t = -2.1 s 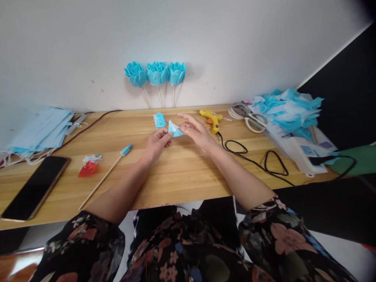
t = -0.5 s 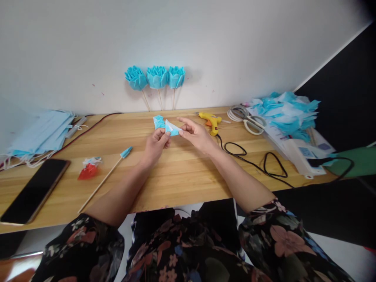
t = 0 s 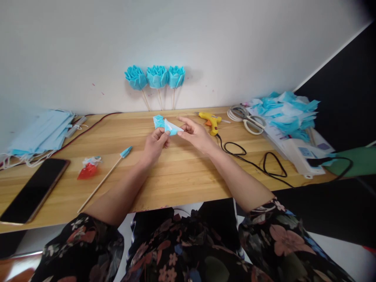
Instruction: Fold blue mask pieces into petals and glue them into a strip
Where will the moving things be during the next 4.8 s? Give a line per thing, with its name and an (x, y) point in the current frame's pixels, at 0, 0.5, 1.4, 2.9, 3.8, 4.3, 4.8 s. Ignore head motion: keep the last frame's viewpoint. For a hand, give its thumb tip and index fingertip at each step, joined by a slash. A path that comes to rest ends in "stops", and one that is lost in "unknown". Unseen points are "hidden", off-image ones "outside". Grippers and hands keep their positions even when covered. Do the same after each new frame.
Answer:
folded blue mask piece: (172, 128) (172, 128) (174, 130) (176, 132) (174, 132) (180, 140) (179, 137)
left hand: (172, 131)/(166, 136) (172, 131)/(167, 137) (174, 133)/(170, 138) (179, 138)/(174, 140) (176, 136)/(171, 139) (181, 142)/(174, 143) (173, 130)/(176, 140)
right hand: (177, 133)/(174, 118) (178, 131)/(174, 120) (179, 134)/(173, 120) (178, 135)/(174, 119) (176, 134)/(173, 119) (178, 129)/(176, 128) (181, 126)/(181, 127)

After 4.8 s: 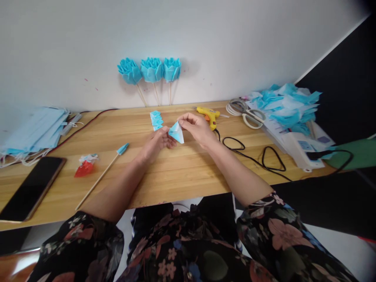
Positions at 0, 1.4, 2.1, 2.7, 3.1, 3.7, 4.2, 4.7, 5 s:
folded blue mask piece: (176, 132) (173, 136) (170, 136) (169, 133) (170, 133) (172, 131) stops
left hand: (170, 125)/(173, 135) (175, 132)/(171, 136) (172, 129)/(168, 133) (168, 125)/(168, 131) (169, 128)/(165, 131) (165, 122)/(169, 129) (171, 127)/(168, 131) (169, 126)/(166, 133) (166, 124)/(167, 131)
right hand: (178, 121)/(178, 122) (175, 129)/(169, 118) (175, 131)/(165, 124) (178, 128)/(165, 123) (175, 126)/(171, 123) (175, 129)/(177, 130) stops

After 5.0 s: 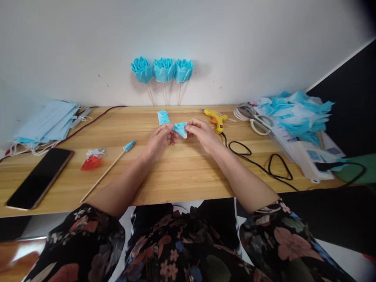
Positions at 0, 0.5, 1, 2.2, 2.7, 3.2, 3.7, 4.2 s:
folded blue mask piece: (181, 129) (181, 130) (180, 131) (181, 131) (182, 131) (181, 131) (180, 138) (174, 132)
left hand: (175, 124)/(174, 131) (180, 129)/(175, 133) (178, 132)/(174, 135) (179, 129)/(175, 136) (177, 131)/(177, 137) (176, 128)/(176, 132) (181, 133)/(176, 137) (174, 126)/(171, 133)
right hand: (185, 127)/(187, 130) (183, 128)/(187, 131) (183, 129)/(185, 131) (183, 128)/(186, 130) (185, 126)/(187, 130) (184, 128)/(186, 131) (179, 135)/(182, 136) (180, 132)/(180, 133)

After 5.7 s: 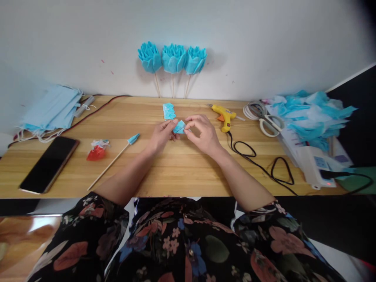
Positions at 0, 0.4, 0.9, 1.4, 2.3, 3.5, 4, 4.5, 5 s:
folded blue mask piece: (179, 128) (182, 125) (183, 124) (184, 125) (184, 123) (185, 126) (184, 126) (186, 127) (189, 125)
left hand: (179, 119)/(179, 129) (181, 126)/(184, 124) (185, 128)/(184, 126) (186, 130)/(185, 126) (185, 126)/(182, 129) (186, 131)/(183, 133) (185, 130)/(182, 133) (187, 132)/(185, 133) (188, 134)/(188, 130)
right hand: (186, 130)/(186, 131) (187, 129)/(188, 130) (188, 127)/(188, 129) (191, 126)/(191, 129) (191, 126)/(192, 128) (190, 128)/(190, 120) (190, 126)/(187, 127) (189, 126)/(188, 120) (191, 125)/(190, 116)

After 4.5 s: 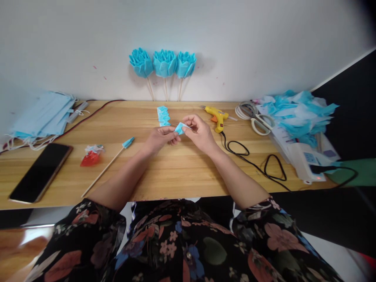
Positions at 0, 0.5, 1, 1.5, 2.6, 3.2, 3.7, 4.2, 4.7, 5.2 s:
left hand: (181, 134)/(179, 135) (182, 135)/(182, 132) (181, 132)/(180, 132) (179, 129)/(175, 133) (179, 130)/(174, 135) (175, 126)/(172, 130) (178, 126)/(175, 132) (174, 124)/(171, 130) (179, 127)/(175, 131) (178, 127)/(176, 131)
right hand: (183, 128)/(182, 122) (185, 127)/(183, 118) (186, 125)/(185, 116) (183, 126)/(182, 117) (183, 123)/(181, 118) (185, 129)/(180, 122) (183, 129)/(182, 130) (185, 128)/(184, 122) (181, 128)/(182, 130) (181, 128)/(182, 130)

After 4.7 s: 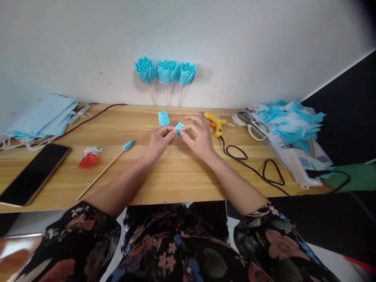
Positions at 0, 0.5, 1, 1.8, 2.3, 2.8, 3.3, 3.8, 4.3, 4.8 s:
left hand: (180, 130)/(176, 134) (179, 130)/(176, 134) (176, 129)/(174, 133) (179, 131)/(176, 134) (174, 126)/(171, 133) (177, 129)/(172, 135) (179, 131)/(175, 138) (173, 122)/(176, 134) (179, 128)/(174, 138) (176, 124)/(172, 137)
right hand: (181, 131)/(183, 133) (181, 131)/(183, 133) (184, 132)/(184, 134) (183, 133)/(184, 136) (184, 132)/(180, 127) (183, 131)/(183, 132) (182, 131)/(185, 130) (185, 129)/(186, 121) (183, 131)/(181, 123) (183, 130)/(181, 122)

